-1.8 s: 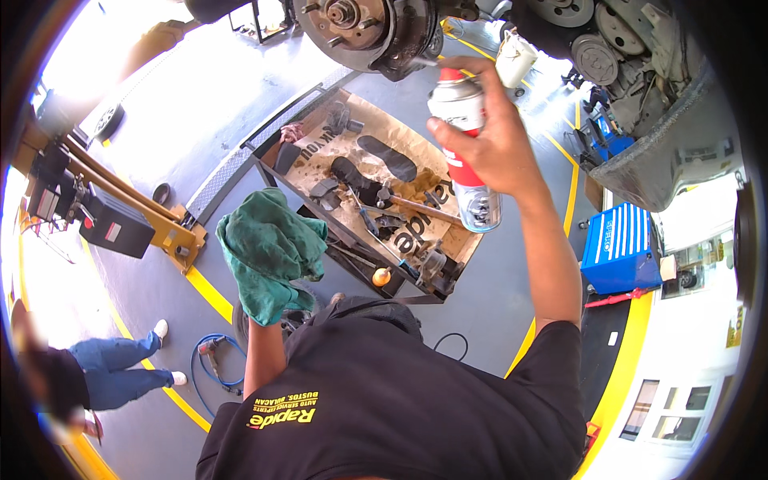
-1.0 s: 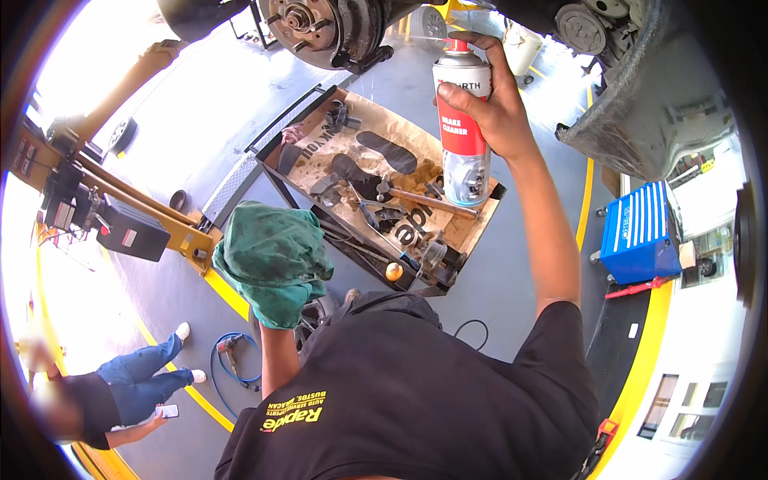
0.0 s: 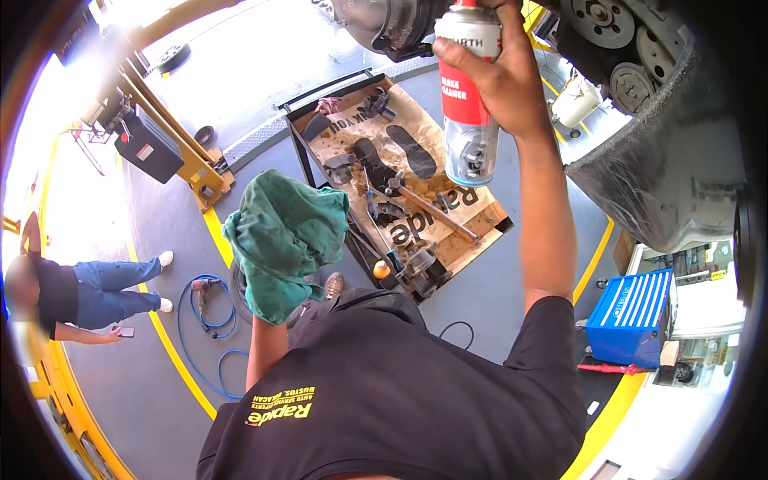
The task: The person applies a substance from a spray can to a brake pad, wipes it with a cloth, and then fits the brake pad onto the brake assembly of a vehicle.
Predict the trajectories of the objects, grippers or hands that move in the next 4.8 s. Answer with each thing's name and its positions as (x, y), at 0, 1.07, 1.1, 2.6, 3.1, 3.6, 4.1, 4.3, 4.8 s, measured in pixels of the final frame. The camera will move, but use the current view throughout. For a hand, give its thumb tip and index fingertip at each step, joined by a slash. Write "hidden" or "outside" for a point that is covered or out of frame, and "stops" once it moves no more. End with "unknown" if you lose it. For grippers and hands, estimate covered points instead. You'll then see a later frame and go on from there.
red and white brake cleaner spray can: (468, 94) (462, 203) (462, 201) (405, 139) stops
green cloth: (284, 240) (339, 118) (349, 117) (394, 67) (396, 83) (390, 92) (389, 133) (404, 98) (421, 84)
left hand: (265, 256)/(268, 225) (356, 90)/(353, 60) (376, 85)/(367, 54) (423, 44)/(396, 7) (392, 55)/(374, 34) (378, 117)/(336, 86) (371, 128)/(354, 95) (375, 124)/(362, 100) (410, 139)/(396, 100)
right hand: (440, 43)/outside (439, 202)/(440, 179) (437, 203)/(441, 180) (420, 121)/(441, 103) (436, 79)/(470, 69) (447, 14)/(489, 38) (471, 114)/(455, 116) (413, 83)/(419, 62) (432, 59)/(435, 38)

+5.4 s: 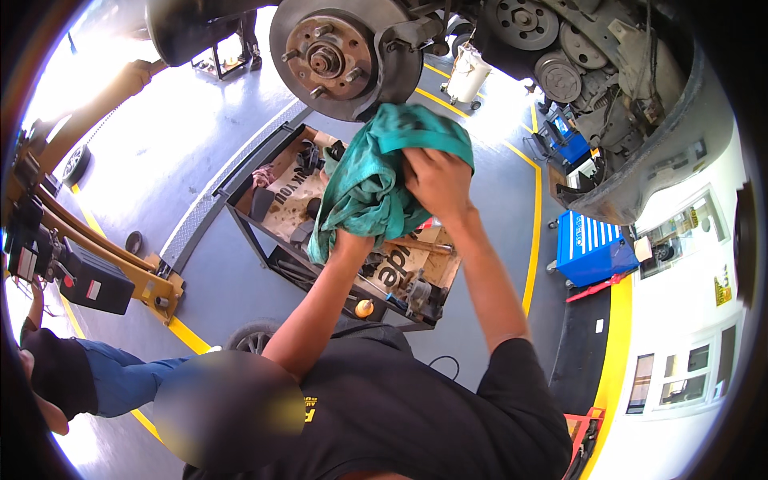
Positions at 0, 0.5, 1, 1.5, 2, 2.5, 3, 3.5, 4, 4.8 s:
green cloth: (378, 172) (356, 177) (359, 179) (374, 167) (374, 150) (381, 175) (372, 194) (377, 194) (366, 216) (379, 227)
left hand: (359, 186)/(348, 161) (340, 185)/(346, 164) (331, 187)/(344, 171) (361, 169)/(352, 151) (367, 127)/(322, 125) (369, 170)/(343, 158) (374, 182)/(337, 177) (367, 182)/(338, 177) (354, 211)/(375, 185) (399, 227)/(401, 202)
right hand: (408, 160)/(399, 138) (376, 138)/(381, 119) (401, 132)/(405, 121) (407, 99)/(396, 95) (397, 96)/(385, 93) (413, 120)/(403, 116) (376, 140)/(385, 116) (386, 154)/(410, 124) (433, 182)/(431, 173) (405, 211)/(403, 202)

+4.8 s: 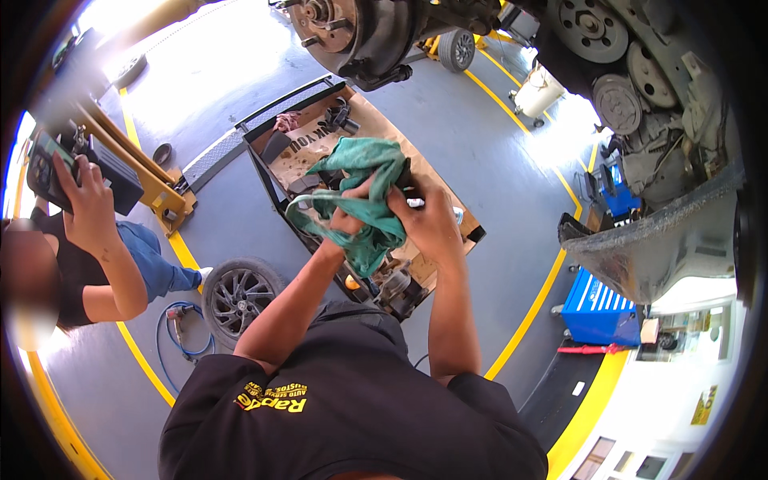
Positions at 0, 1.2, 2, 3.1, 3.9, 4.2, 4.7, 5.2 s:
green cloth: (358, 198) (354, 225) stops
dark brake pad: (406, 178) (405, 59) (402, 39) (403, 44) (410, 23) (405, 26) hidden hidden
left hand: (380, 206)/(393, 181) (324, 79)/(326, 71) (398, 43)/(373, 30) (405, 34)/(382, 33) (390, 22)/(366, 18) (380, 15)/outside (369, 15)/outside (313, 188)/(298, 174)
right hand: (385, 189)/(393, 180) (392, 70)/(415, 67) (395, 49)/(408, 43) (396, 59)/(414, 73) (392, 35)/(418, 50) (388, 44)/(427, 40) (377, 42)/(402, 26) (365, 227)/(378, 219)

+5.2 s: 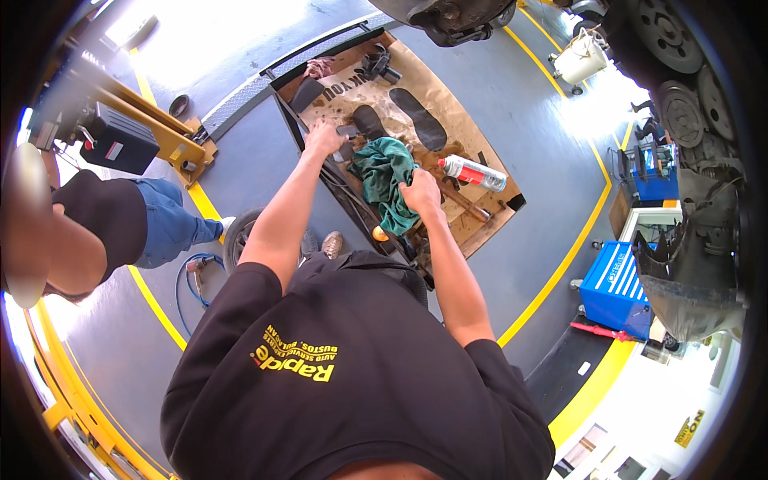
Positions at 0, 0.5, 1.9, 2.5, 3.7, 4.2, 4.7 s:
red and white brake cleaner spray can: (474, 173) (474, 173) (447, 187) (460, 206) (454, 192) (482, 187) (488, 178)
green cloth: (385, 180) (367, 129) (339, 90) stops
dark brake pad: (346, 131) (354, 139) (401, 141) (420, 148) (403, 143) (399, 138) (409, 143)
left hand: (345, 138)/(328, 123) (371, 149)/(362, 132) (393, 117)/(410, 124) (419, 121)/(431, 133) (396, 115)/(405, 127) (391, 111)/(413, 131) (386, 110)/(403, 126)
right hand: (401, 183)/(416, 174) (360, 127)/(372, 116) (423, 191)/(433, 148) (437, 181)/(458, 150) (428, 185)/(434, 145) (456, 179)/(443, 154) (415, 147)/(421, 148)

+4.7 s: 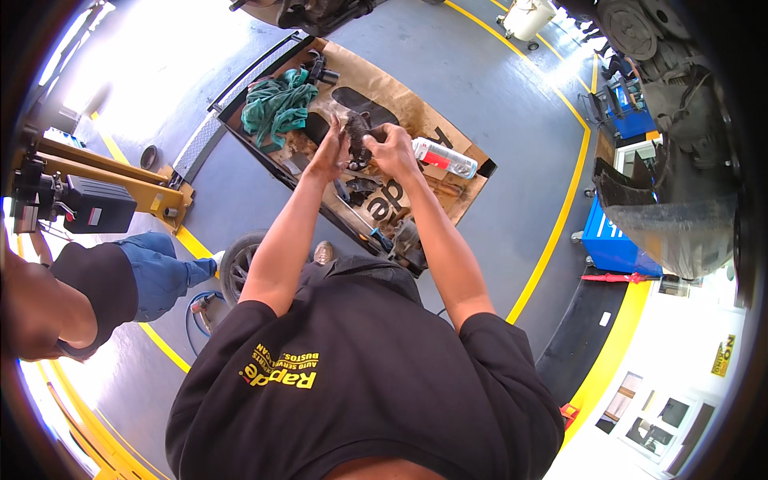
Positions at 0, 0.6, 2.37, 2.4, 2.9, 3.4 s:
green cloth: (277, 106) (270, 100) (349, 160) (333, 136) (368, 161) (355, 166)
dark brake pad: (359, 138) (389, 141) (341, 123) (342, 124) (362, 138) (369, 137)
left hand: (330, 113)/(353, 123) (261, 89)/(268, 88) (298, 118)/(321, 99) (298, 119)/(320, 99) (343, 136)/(349, 117) (334, 131)/(363, 114)
right hand: (364, 141)/(371, 140) (392, 148)/(392, 150) (375, 122)/(362, 105) (341, 135)/(338, 113) (442, 118)/(430, 98) (367, 138)/(375, 129)

